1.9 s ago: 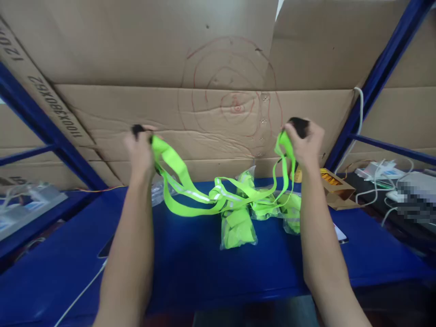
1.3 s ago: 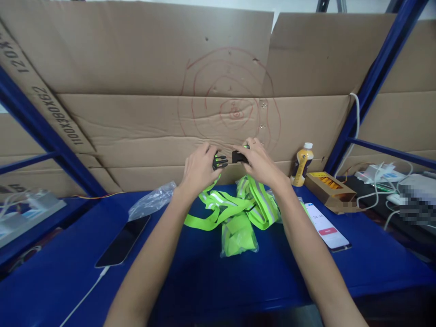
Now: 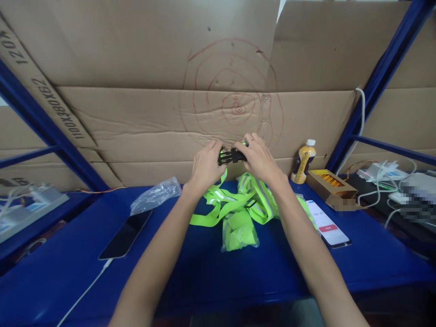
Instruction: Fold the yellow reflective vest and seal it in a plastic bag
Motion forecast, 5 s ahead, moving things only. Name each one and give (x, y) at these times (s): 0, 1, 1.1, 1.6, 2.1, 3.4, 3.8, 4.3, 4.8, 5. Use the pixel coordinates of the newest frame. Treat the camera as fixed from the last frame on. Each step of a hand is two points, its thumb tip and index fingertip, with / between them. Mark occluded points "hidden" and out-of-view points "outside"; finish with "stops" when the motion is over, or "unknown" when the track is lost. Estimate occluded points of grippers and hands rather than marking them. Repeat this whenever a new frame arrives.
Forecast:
yellow reflective strap vest: (237, 196) (233, 181) (231, 177) (227, 171) (224, 171) (222, 161) (231, 164) (216, 157) (233, 163) (240, 149)
left hand: (222, 161)/(227, 152) (232, 149)/(225, 139) (218, 135)/(223, 149) (223, 148)/(222, 144) (223, 152)/(220, 149) (228, 162)/(227, 145) (234, 148)/(235, 138) (219, 146)/(214, 139) (232, 162)/(225, 143) (221, 143)/(235, 147)
right hand: (244, 155)/(234, 151) (243, 151)/(237, 148) (243, 148)/(231, 145) (236, 162)/(231, 149) (235, 157)/(220, 145) (230, 168)/(226, 155) (241, 155)/(243, 154) (235, 158)/(225, 136) (236, 161)/(239, 152) (243, 149)/(246, 136)

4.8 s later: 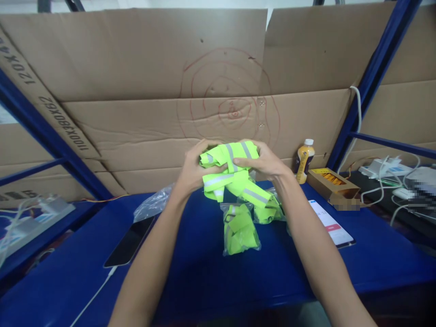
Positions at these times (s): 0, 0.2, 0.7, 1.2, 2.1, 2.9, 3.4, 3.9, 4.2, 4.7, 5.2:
yellow reflective strap vest: (230, 167) (236, 154) (211, 154) (222, 157) (223, 159) (222, 161) (238, 151) (235, 157) (239, 148) (230, 156) (220, 166)
clear plastic zip bag: (152, 204) (152, 204) (152, 204) (152, 204) (152, 204) (152, 204) (152, 204) (182, 184) (208, 157) (211, 158) (199, 167)
left hand: (229, 167)/(222, 148) (216, 149)/(231, 151) (215, 152)/(209, 138) (234, 162)/(228, 134) (229, 149)/(225, 148) (209, 147)/(227, 143) (208, 154)/(207, 139) (194, 192)/(181, 174) (224, 170)/(209, 131) (231, 172)/(224, 143) (227, 181)/(215, 163)
right hand: (232, 165)/(236, 156) (239, 153)/(242, 140) (217, 162)/(220, 141) (237, 131)/(227, 143) (228, 140)/(223, 143) (211, 161)/(217, 146) (234, 147)/(239, 136) (227, 158)/(234, 145) (230, 147)/(238, 134) (224, 157)/(225, 144) (217, 173)/(209, 164)

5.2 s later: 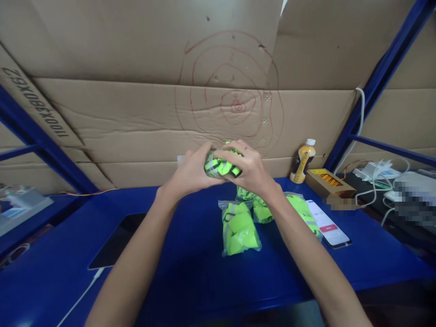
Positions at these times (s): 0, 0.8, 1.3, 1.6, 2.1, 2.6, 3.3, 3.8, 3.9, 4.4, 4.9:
yellow reflective strap vest: (223, 163) (232, 163) (224, 164) (228, 166) (228, 172) (212, 178) (234, 171) (196, 178) (216, 165) (238, 173) (239, 188)
clear plastic zip bag: (204, 163) (199, 171) (214, 183) (213, 188) (215, 176) (206, 177) (230, 173) (195, 174) (217, 164) (243, 171) (242, 186)
left hand: (230, 179)/(218, 159) (239, 175)/(234, 149) (238, 175)/(228, 138) (241, 188)/(230, 135) (245, 187)/(233, 135) (237, 177)/(238, 136) (252, 177)/(235, 134) (240, 171)/(232, 139) (241, 167)/(217, 125) (236, 157)/(219, 125) (234, 149)/(242, 158)
right hand: (220, 170)/(212, 159) (231, 150)/(230, 154) (225, 154)/(225, 150) (227, 160)/(231, 156) (230, 180)/(241, 181) (234, 174)/(229, 179) (242, 163)/(261, 178) (217, 178)/(226, 184) (226, 178)/(226, 178) (238, 153)/(239, 157) (241, 168)/(233, 161)

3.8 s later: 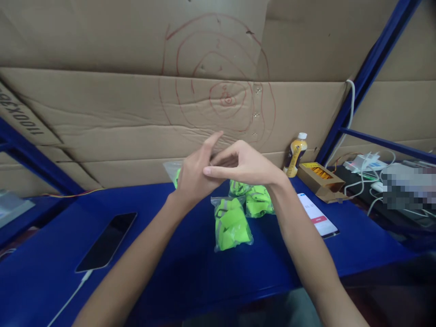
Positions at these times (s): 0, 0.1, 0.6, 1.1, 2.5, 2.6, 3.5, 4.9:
yellow reflective strap vest: (183, 176) (203, 162) (226, 169) (227, 184) (224, 181) (225, 182) (226, 180) (228, 179)
clear plastic zip bag: (178, 173) (200, 161) (225, 166) (226, 181) (224, 177) stops
left hand: (229, 168)/(220, 135) (230, 164)/(203, 121) (222, 154)/(205, 120) (221, 146)/(231, 154) (201, 139)/(220, 153) (203, 140)/(216, 159) (228, 152)/(214, 153) (226, 149)/(221, 152)
right hand: (202, 176)/(214, 181) (212, 176)/(214, 175) (224, 149)/(227, 153) (228, 164)/(220, 158) (224, 155)/(240, 165) (226, 156)/(241, 166) (233, 157)/(239, 158) (224, 154)/(235, 154)

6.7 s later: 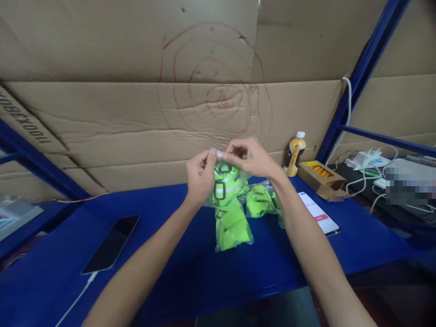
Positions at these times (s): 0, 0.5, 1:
yellow reflective strap vest: (228, 183) (213, 164) (215, 187)
clear plastic zip bag: (228, 181) (213, 164) (215, 187)
left hand: (218, 150)/(222, 165) (183, 162)/(190, 152) (233, 213)/(223, 186)
right hand: (218, 159)/(230, 163) (210, 166)/(218, 170) (265, 211)/(272, 192)

